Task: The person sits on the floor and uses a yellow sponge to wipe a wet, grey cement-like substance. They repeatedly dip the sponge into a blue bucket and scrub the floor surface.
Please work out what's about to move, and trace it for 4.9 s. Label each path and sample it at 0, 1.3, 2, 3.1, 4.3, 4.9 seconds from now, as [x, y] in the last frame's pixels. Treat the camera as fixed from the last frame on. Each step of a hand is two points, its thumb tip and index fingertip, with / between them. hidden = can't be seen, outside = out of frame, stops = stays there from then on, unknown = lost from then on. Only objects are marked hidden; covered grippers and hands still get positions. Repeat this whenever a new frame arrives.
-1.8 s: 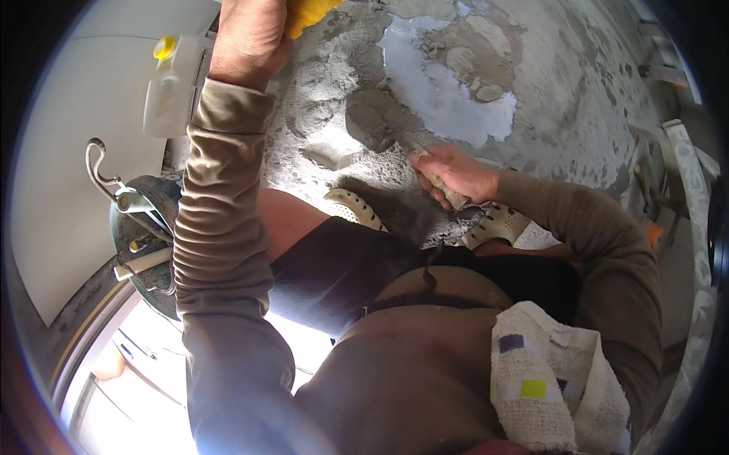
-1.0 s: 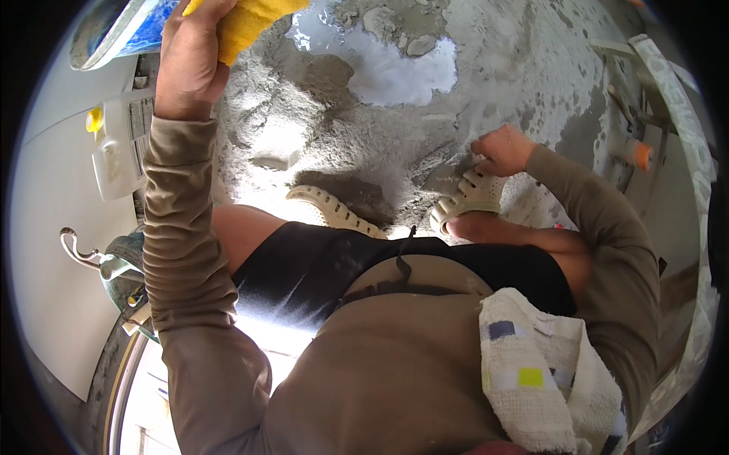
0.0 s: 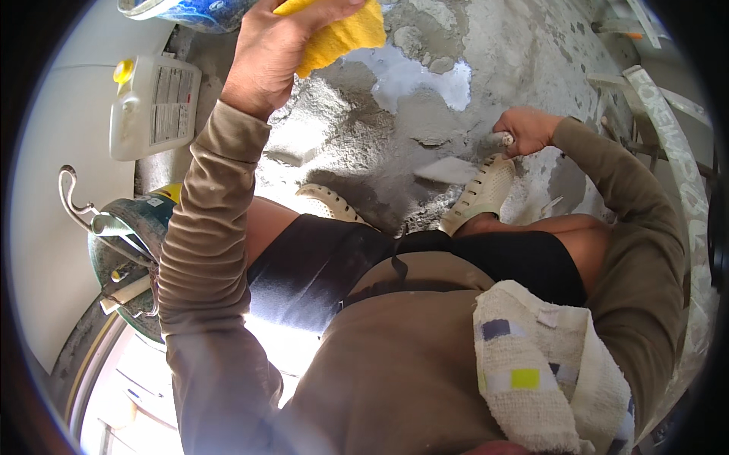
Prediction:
yellow sponge: [339, 32] [350, 19] [339, 11] [325, 16] outside outside
trowel with pale wooden handle: [469, 159] [509, 135] [500, 94] [549, 100] [479, 54] [544, 64]
left hand: outside [373, 1]/outside outside outside outside outside
right hand: [511, 154]/[506, 145] [544, 123]/[540, 122] [528, 80]/[522, 79] [562, 124]/[562, 121] [484, 70]/[483, 75] [544, 71]/[543, 76]

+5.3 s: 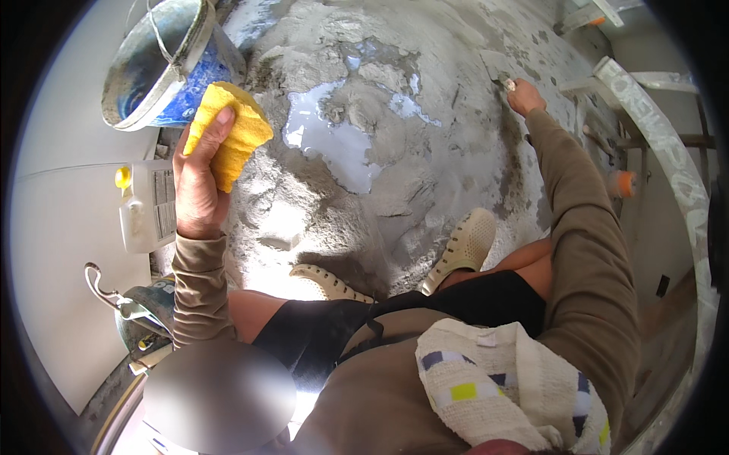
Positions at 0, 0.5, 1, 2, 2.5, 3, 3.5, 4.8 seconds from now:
yellow sponge: [230, 132] [223, 142] [239, 132] [210, 137] [219, 134] [232, 139] [226, 139] [206, 201]
trowel with pale wooden handle: [502, 77] [500, 88] [498, 138] [370, 101] [507, 115] [470, 168] [435, 128] [407, 246]
left hand: [223, 113]/[231, 103] [212, 127]/[216, 119] [230, 116]/[240, 103] [193, 122]/[203, 103] [204, 120]/[218, 103] [217, 124]/[231, 108] [203, 123]/[217, 106] [187, 141]/[198, 114]
right hand: [511, 92]/[515, 86] [515, 99]/[508, 85] [501, 143]/[496, 141] [394, 112]/[393, 100] [511, 133]/[518, 138] [464, 190]/[468, 192] [445, 154]/[451, 161] [419, 249]/[430, 237]

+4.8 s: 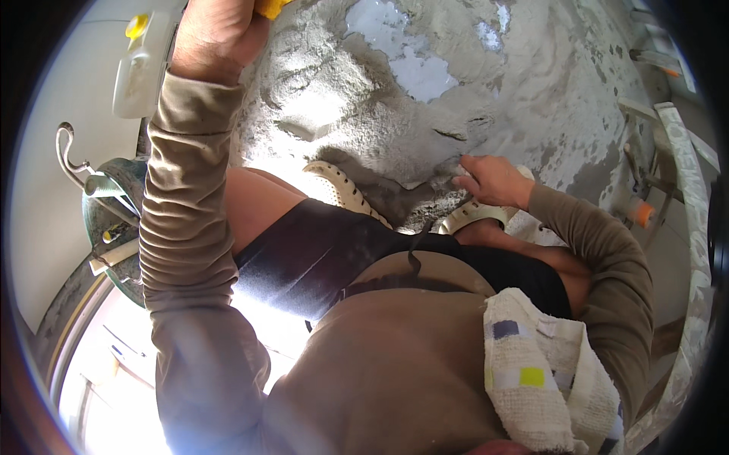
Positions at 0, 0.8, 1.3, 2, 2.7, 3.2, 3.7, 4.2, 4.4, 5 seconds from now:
yellow sponge: [271, 7] outside outside outside outside outside outside outside outside outside
trowel with pale wooden handle: [447, 173] [436, 117] [483, 173] [433, 116] [411, 37] [326, 136] [324, 80] [344, 17] [360, 8] [331, 10]
right hand: [460, 180]/[472, 172] [465, 119]/[475, 147] [497, 183]/[504, 169] [452, 126]/[466, 115] [426, 41]/[438, 68] [339, 156]/[359, 162] [314, 89]/[328, 105] [356, 20]/[349, 41] [365, 5]/[355, 25] outside

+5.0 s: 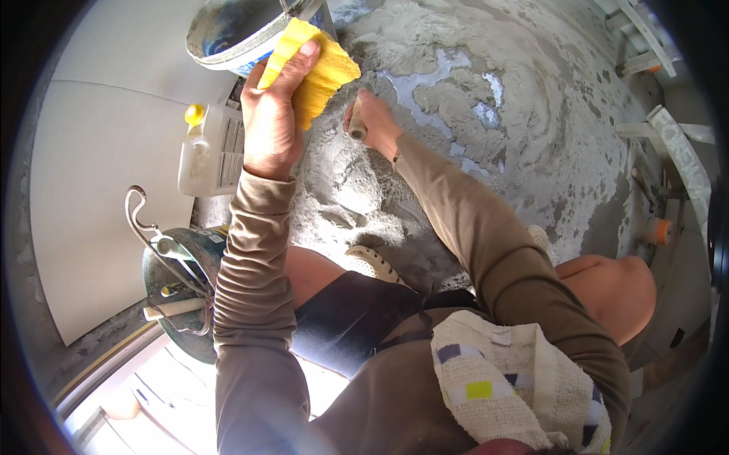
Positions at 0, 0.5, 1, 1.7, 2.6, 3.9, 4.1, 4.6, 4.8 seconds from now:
yellow sponge: [313, 71] [319, 67] [340, 64] [354, 147] [441, 188] [393, 163] [386, 146] [442, 74] [446, 65]
trowel with pale wooden handle: [358, 111] [391, 69] [466, 22] [555, 60] [522, 44] [497, 39] [507, 46] [494, 74] [501, 105]
left hand: [308, 47]/[311, 46] [311, 43]/[313, 40] [339, 33]/[331, 36] [348, 126]/[328, 123] [464, 173]/[405, 154] [391, 148]/[384, 147] [379, 131]/[373, 118] [447, 59]/[432, 52] [450, 54]/[435, 39]
right hand: [361, 88]/[352, 101] [395, 68]/[396, 80] [507, 43]/[499, 28] [563, 67]/[571, 73] [539, 51]/[547, 56] [516, 58]/[520, 52] [517, 62]/[521, 55] [514, 89]/[519, 88] [510, 106]/[515, 121]

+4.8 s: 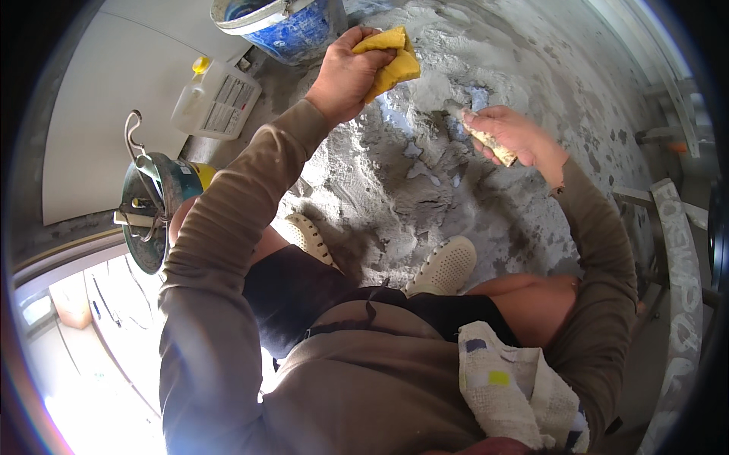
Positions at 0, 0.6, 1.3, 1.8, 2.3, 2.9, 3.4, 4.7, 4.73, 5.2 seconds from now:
yellow sponge: [391, 61] [434, 55] [416, 54] [396, 73] [401, 81] [406, 87] [404, 82] [346, 54] [327, 37] [266, 6]
trowel with pale wooden handle: [458, 114] [447, 130] [459, 120] [459, 107] [455, 119] [453, 122] [448, 130] [485, 123] [488, 123] [524, 107]
left hand: [392, 50]/[391, 37] [441, 38]/[447, 43] [413, 29]/[431, 43] [400, 57]/[408, 48] [418, 69]/[415, 66] [422, 68]/[419, 64] [417, 60]/[414, 64] [356, 33]/[352, 25] [339, 20]/[333, 12] [277, 1]/outside
right hand: [465, 116]/[471, 133] [451, 129]/[461, 151] [457, 124]/[464, 138] [460, 120]/[462, 124] [450, 121]/[454, 132] [445, 131]/[451, 141] [438, 136]/[443, 145] [500, 145]/[496, 152] [505, 146]/[499, 153] [540, 152]/[537, 145]

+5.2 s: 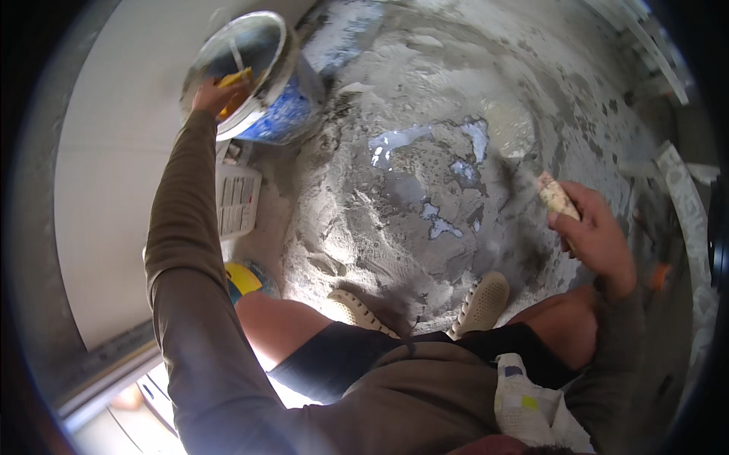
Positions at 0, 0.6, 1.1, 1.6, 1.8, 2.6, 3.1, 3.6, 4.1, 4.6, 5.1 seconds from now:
yellow sponge: [233, 91] [217, 90] [195, 90] [296, 148] [317, 155] [407, 81] [440, 56] [438, 61] [438, 58] [428, 55] [393, 63]
trowel with pale wooden handle: [532, 168] [555, 171] [506, 129] [456, 79] [465, 73] [471, 143] [471, 136] [476, 129] [476, 125] [491, 110] [431, 101]
left hand: [244, 84]/[225, 82] [257, 87]/[259, 90] [202, 77]/[191, 77] [306, 141]/[291, 124] [327, 152]/[311, 133] [419, 83]/[389, 65] [436, 57]/[425, 40] [432, 60]/[427, 44] [438, 61]/[430, 43] [420, 57]/[414, 44] [390, 66]/[382, 54]
right hand: [554, 217]/[549, 203] [575, 212]/[576, 192] [530, 155]/[529, 134] [462, 68]/[464, 62] [456, 49]/[464, 48] [464, 152]/[469, 138] [467, 158]/[469, 139] [472, 143]/[474, 129] [475, 138]/[477, 126] [486, 105]/[490, 100] [437, 101]/[433, 92]

